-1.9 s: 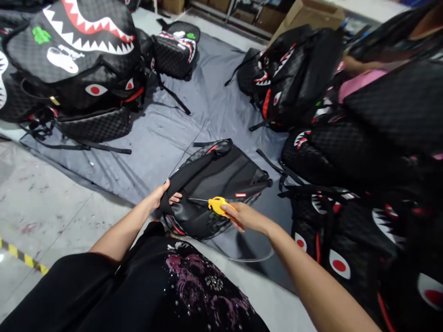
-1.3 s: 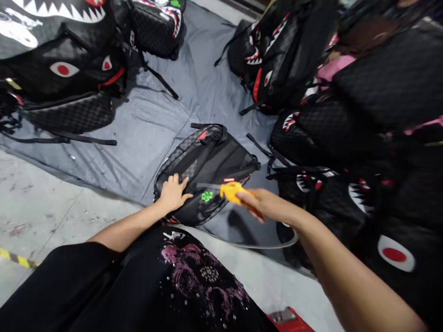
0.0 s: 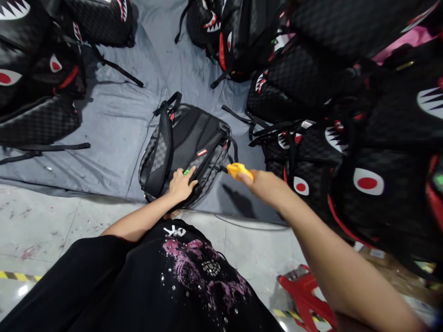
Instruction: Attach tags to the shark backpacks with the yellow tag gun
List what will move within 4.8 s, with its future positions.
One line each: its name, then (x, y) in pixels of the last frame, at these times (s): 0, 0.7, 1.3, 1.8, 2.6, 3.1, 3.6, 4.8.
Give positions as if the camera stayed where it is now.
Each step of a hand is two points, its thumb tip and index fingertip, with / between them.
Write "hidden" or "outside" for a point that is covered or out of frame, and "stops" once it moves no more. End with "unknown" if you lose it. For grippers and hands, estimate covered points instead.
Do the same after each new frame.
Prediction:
yellow gun tool with hose: (239, 172) (202, 208) (200, 196) (209, 203) (195, 231) (188, 222) (198, 216) (224, 225)
black checkered shark backpack: (186, 155) (190, 153) (192, 150) (195, 147) (194, 146) (191, 147) (200, 142) (190, 154)
left hand: (197, 183)/(195, 170) (159, 157)/(163, 165) (157, 155)/(171, 163) (153, 152)/(170, 159) (157, 152)/(174, 159) (172, 183)/(169, 162) (190, 174)/(207, 162) (177, 194)/(189, 172)
right hand: (240, 175)/(247, 181) (201, 214)/(202, 219) (198, 203)/(203, 207) (205, 210)/(210, 215) (193, 238)/(195, 243) (186, 227)/(188, 232) (197, 219)/(195, 221) (220, 232)/(219, 236)

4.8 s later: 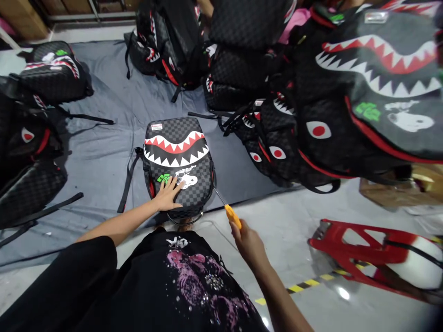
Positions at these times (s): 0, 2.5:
yellow gun tool with hose: (233, 216) (197, 193)
left hand: (181, 206)/(183, 182) (185, 153)/(180, 160)
right hand: (232, 224)/(234, 228) (201, 184)/(195, 198)

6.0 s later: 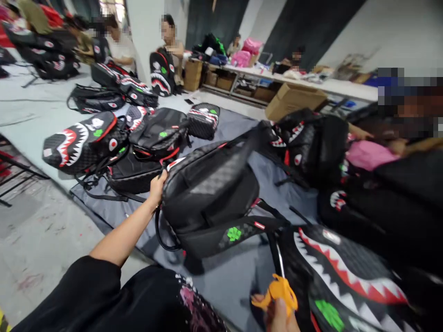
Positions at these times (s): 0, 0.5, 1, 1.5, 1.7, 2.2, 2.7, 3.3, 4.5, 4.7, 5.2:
yellow gun tool with hose: (278, 293) (255, 266) (230, 221) (264, 224) (284, 239) (287, 266) (249, 277) (214, 286) (209, 306) (210, 305) (188, 309)
black checkered shark backpack: (211, 198) (208, 223) (208, 224) (208, 223) (208, 224) (210, 225) (212, 222) (210, 222) (221, 199) (228, 201) (220, 222)
left hand: (168, 170)/(168, 182) (189, 234)/(184, 211) (172, 218)/(176, 231) (208, 268)/(209, 239) (211, 265)/(214, 246) (217, 265)/(218, 246) (176, 215)/(176, 224) (183, 219)/(185, 226) (219, 249)/(224, 234) (219, 228)/(222, 223) (189, 208)/(191, 217)
right hand: (277, 298)/(262, 297) (261, 269)/(254, 269) (223, 230)/(225, 239) (261, 226)/(270, 234) (275, 247)/(285, 261) (286, 270)/(292, 279) unknown

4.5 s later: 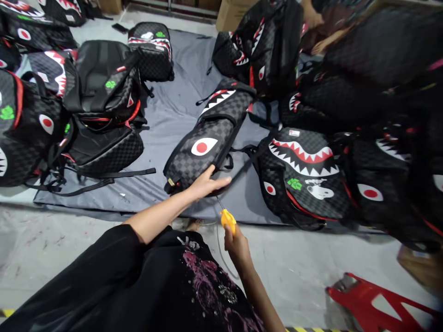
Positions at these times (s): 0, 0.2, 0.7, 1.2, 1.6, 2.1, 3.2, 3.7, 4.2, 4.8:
yellow gun tool with hose: (228, 221) (230, 220) (214, 232) (215, 229) (217, 228) (222, 223) (222, 237) (235, 242) (239, 258) (269, 256)
black checkered shark backpack: (209, 138) (217, 137) (215, 161) (213, 155) (217, 156) (214, 151) (229, 162) (239, 165) (228, 180) (238, 187)
left hand: (229, 177)/(226, 165) (224, 159)/(222, 155) (184, 159)/(190, 167) (199, 199)/(205, 187) (208, 204)/(210, 192) (195, 211)/(197, 195) (200, 216)/(207, 211) (223, 185)/(236, 168) (216, 237)/(221, 224) (234, 171)/(225, 170)
right hand: (227, 224)/(223, 226) (228, 226)/(225, 230) (215, 240)/(218, 242) (214, 236)/(217, 239) (215, 235)/(218, 237) (220, 230)/(219, 232) (217, 244)/(218, 248) (235, 247)/(231, 246) (242, 264)/(237, 265) (273, 262)/(256, 266)

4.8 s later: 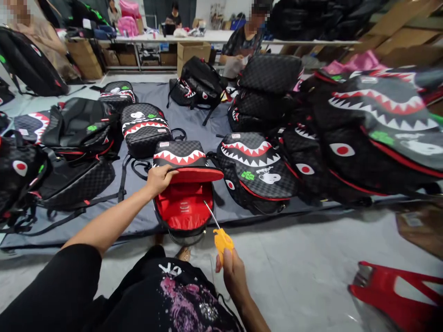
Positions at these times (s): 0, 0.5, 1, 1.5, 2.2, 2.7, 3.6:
yellow gun tool with hose: (223, 243) (212, 230) (204, 219) (197, 210) (185, 198) (217, 204) (239, 211)
black checkered shark backpack: (183, 187) (184, 178) (168, 155) (165, 162) (180, 159) (177, 160) (180, 184)
left hand: (175, 174)/(172, 176) (198, 190)/(193, 196) (170, 153)/(168, 161) (164, 149)/(162, 159) (166, 143)/(164, 154) (167, 145)/(163, 155) (160, 174)/(154, 172)

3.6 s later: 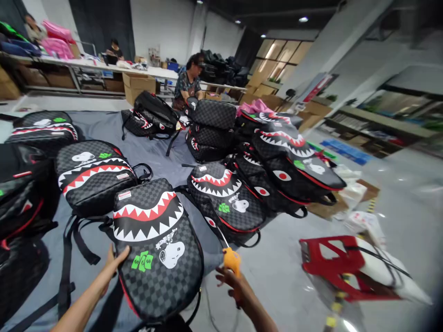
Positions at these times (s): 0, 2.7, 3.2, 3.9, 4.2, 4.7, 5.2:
yellow gun tool with hose: (232, 263) (201, 220) (198, 262) (169, 238) (145, 219) (117, 247) (110, 245)
black checkered shark backpack: (158, 249) (221, 181) stops
black checkered shark backpack: (96, 175) (112, 257) (133, 247) (125, 249) (119, 249) (114, 249) (114, 246)
left hand: (128, 243)/(117, 237) (93, 208)/(73, 207) (132, 213)/(121, 203) (109, 303)/(96, 284) (119, 279)/(89, 271) (93, 296)/(78, 285) (69, 308)/(81, 298)
right hand: (223, 266)/(220, 266) (199, 227)/(197, 225) (198, 273)/(193, 267) (170, 245)/(168, 240) (144, 225)/(153, 223) (110, 235)/(124, 229) (106, 243)/(118, 241)

